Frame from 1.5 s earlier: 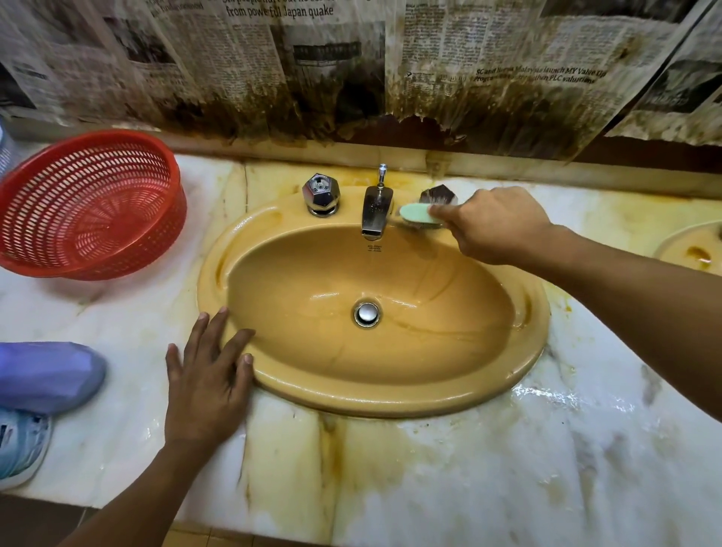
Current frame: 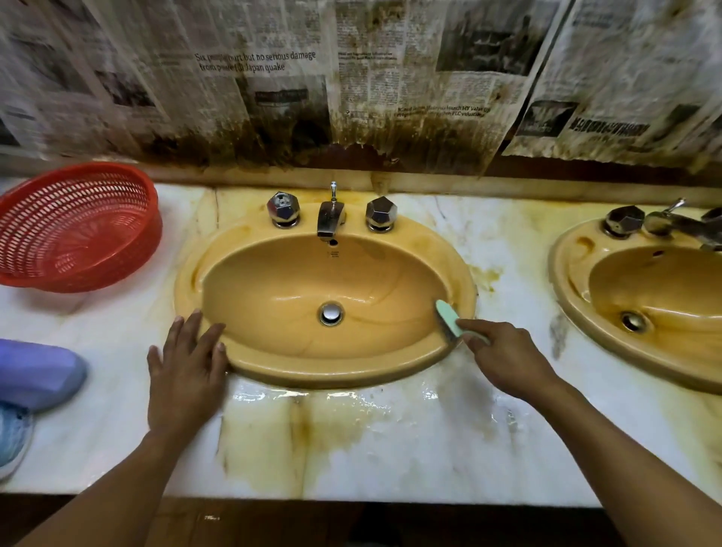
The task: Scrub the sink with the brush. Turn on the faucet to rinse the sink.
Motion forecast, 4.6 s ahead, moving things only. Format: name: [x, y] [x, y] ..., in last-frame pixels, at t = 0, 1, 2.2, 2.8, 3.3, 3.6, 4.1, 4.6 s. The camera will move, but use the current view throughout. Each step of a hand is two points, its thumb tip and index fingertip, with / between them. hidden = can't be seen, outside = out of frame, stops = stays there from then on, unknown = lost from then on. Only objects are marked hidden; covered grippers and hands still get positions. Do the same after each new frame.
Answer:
green scrub brush: [456, 324] [147, 377] [154, 389] stops
left hand: [217, 347]/[219, 326] [74, 443]/[70, 413] [239, 317]/[253, 316] [241, 322]/[248, 325] [245, 319]/[259, 323] [279, 341]/[298, 329] [308, 327]/[321, 307] [274, 288]/[299, 271]
right hand: [473, 334]/[457, 320] [192, 401]/[178, 383] [362, 218]/[380, 211] [378, 213]/[361, 211] [361, 253]/[349, 257] [330, 262]/[313, 262] [347, 273]/[326, 278] [348, 262]/[334, 258]

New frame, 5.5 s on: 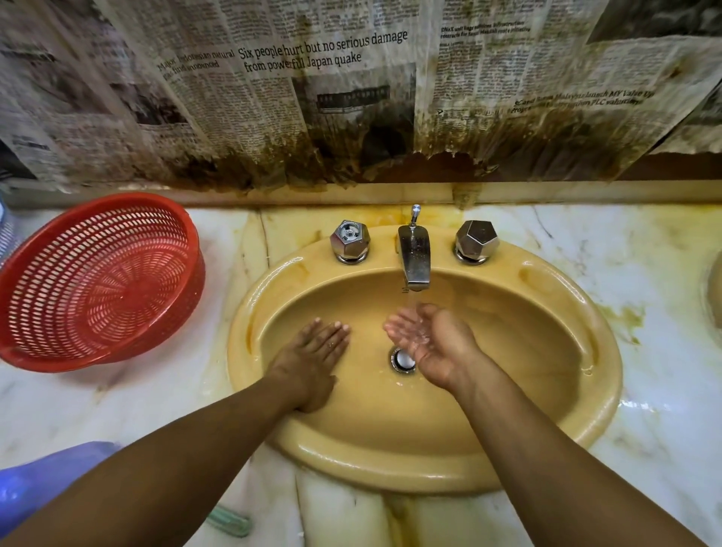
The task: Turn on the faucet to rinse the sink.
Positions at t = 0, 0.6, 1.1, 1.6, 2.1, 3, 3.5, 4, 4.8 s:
left hand: [341, 372]/[348, 332] [332, 391]/[334, 350] [337, 406]/[334, 371] [412, 442]/[414, 421] [421, 383]/[425, 397] [384, 329]/[399, 339] [477, 348]/[507, 372] [392, 315]/[416, 320] [376, 280]/[409, 293]
right hand: [413, 310]/[395, 315] [423, 301]/[396, 310] [438, 294]/[413, 308] [491, 389]/[491, 415] [467, 421]/[461, 394] [438, 414]/[442, 372] [502, 368]/[500, 318] [464, 435]/[456, 409] [491, 402]/[487, 360]

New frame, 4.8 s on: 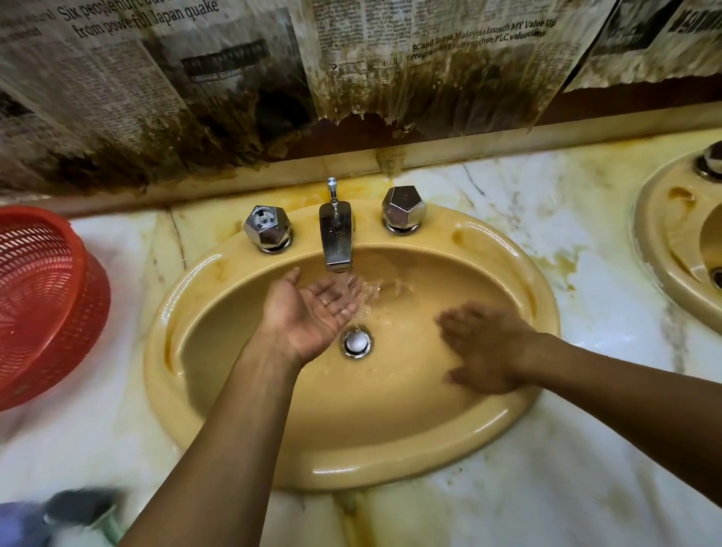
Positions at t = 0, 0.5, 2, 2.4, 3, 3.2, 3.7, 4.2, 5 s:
left hand: [301, 267]/[342, 275] [301, 271]/[357, 273] [315, 301]/[339, 269] [286, 336]/[299, 294] [274, 348]/[281, 299] [268, 350]/[279, 304] [293, 414]/[290, 380] [317, 419]/[313, 387] [318, 404]/[312, 368]
right hand: [440, 374]/[435, 331] [387, 302]/[361, 266] [377, 287]/[347, 280] [358, 267]/[331, 270] [347, 280]/[312, 283] [365, 286]/[339, 282] [363, 287]/[337, 288] [351, 287]/[319, 293] [382, 280]/[355, 296]

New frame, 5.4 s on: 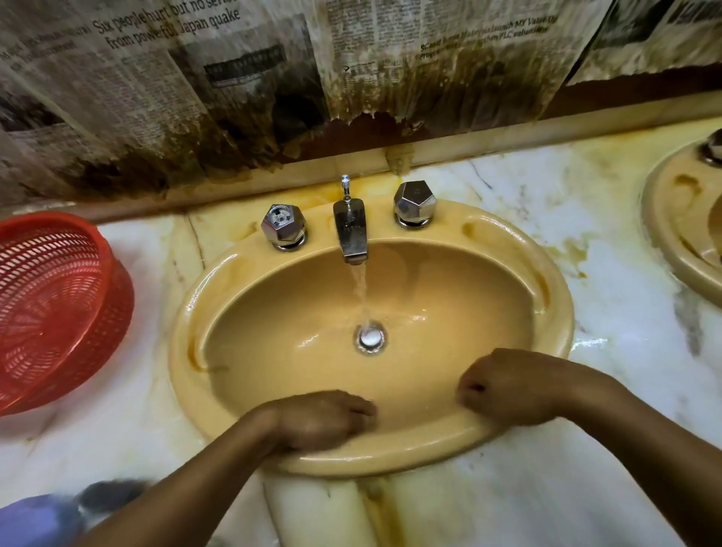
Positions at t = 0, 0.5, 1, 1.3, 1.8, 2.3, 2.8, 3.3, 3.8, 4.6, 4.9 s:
left hand: [365, 416]/[376, 413] [368, 265]/[393, 261] [336, 295]/[368, 298] [339, 264]/[377, 271] [306, 243]/[356, 245] [266, 364]/[272, 342] [269, 402]/[276, 381] [269, 409]/[277, 392] [315, 419]/[329, 405] [315, 406]/[316, 380] [317, 407]/[303, 420]
right hand: [445, 377]/[470, 405] [384, 432]/[378, 429] [394, 425]/[397, 417] [460, 330]/[438, 288] [430, 296]/[403, 262] [401, 303]/[393, 281] [361, 289]/[334, 304] [384, 270]/[357, 276] [391, 278]/[364, 283] [390, 282]/[362, 285] [399, 301]/[369, 304]

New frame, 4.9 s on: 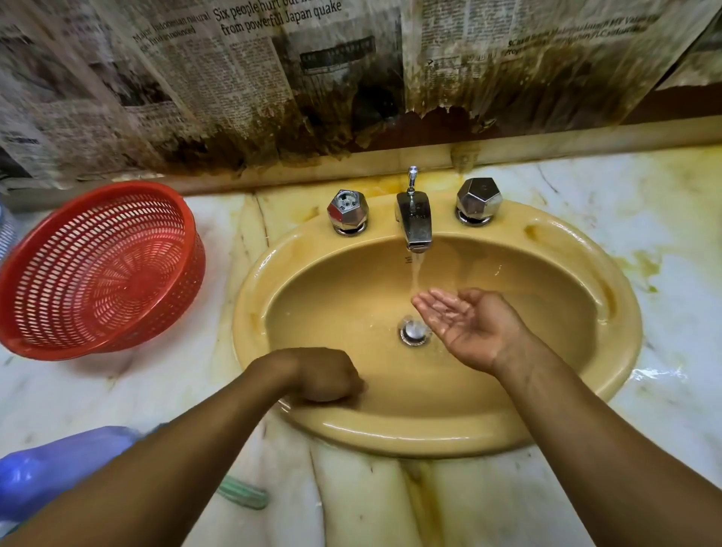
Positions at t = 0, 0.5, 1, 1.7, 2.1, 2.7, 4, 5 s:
left hand: [364, 386]/[347, 398] [365, 221]/[382, 209] [388, 213]/[406, 197] [390, 162]/[425, 185] [389, 173]/[408, 186] [382, 192]/[395, 199] [358, 239]/[332, 212] [379, 211]/[351, 195]
right hand: [454, 295]/[424, 294] [448, 264]/[428, 257] [462, 255]/[434, 255] [451, 260]/[428, 257] [466, 199]/[440, 201] [474, 234]/[439, 232] [441, 260]/[412, 269] [402, 146]/[379, 168]

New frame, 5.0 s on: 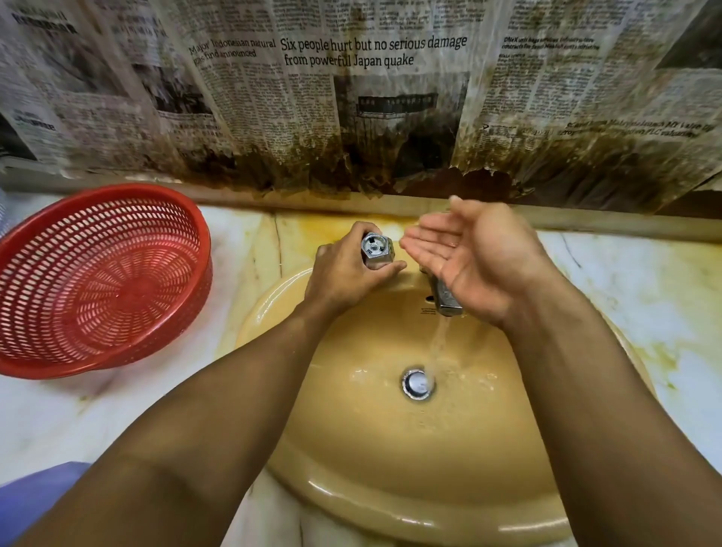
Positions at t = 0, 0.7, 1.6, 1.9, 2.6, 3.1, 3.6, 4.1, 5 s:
left hand: [408, 262]/[380, 239] [395, 267]/[360, 234] [397, 272]/[366, 235] [381, 268]/[359, 241] [334, 316]/[341, 259] [340, 318]/[346, 253] [313, 322]/[292, 274] [300, 333]/[279, 281] [273, 383]/[252, 332]
right hand: [452, 209]/[422, 224] [457, 298]/[419, 287] [458, 233]/[430, 234] [503, 324]/[482, 311] [445, 289]/[401, 281] [460, 252]/[436, 250] [466, 352]/[440, 343] [438, 351]/[411, 341] [386, 311]/[355, 312]

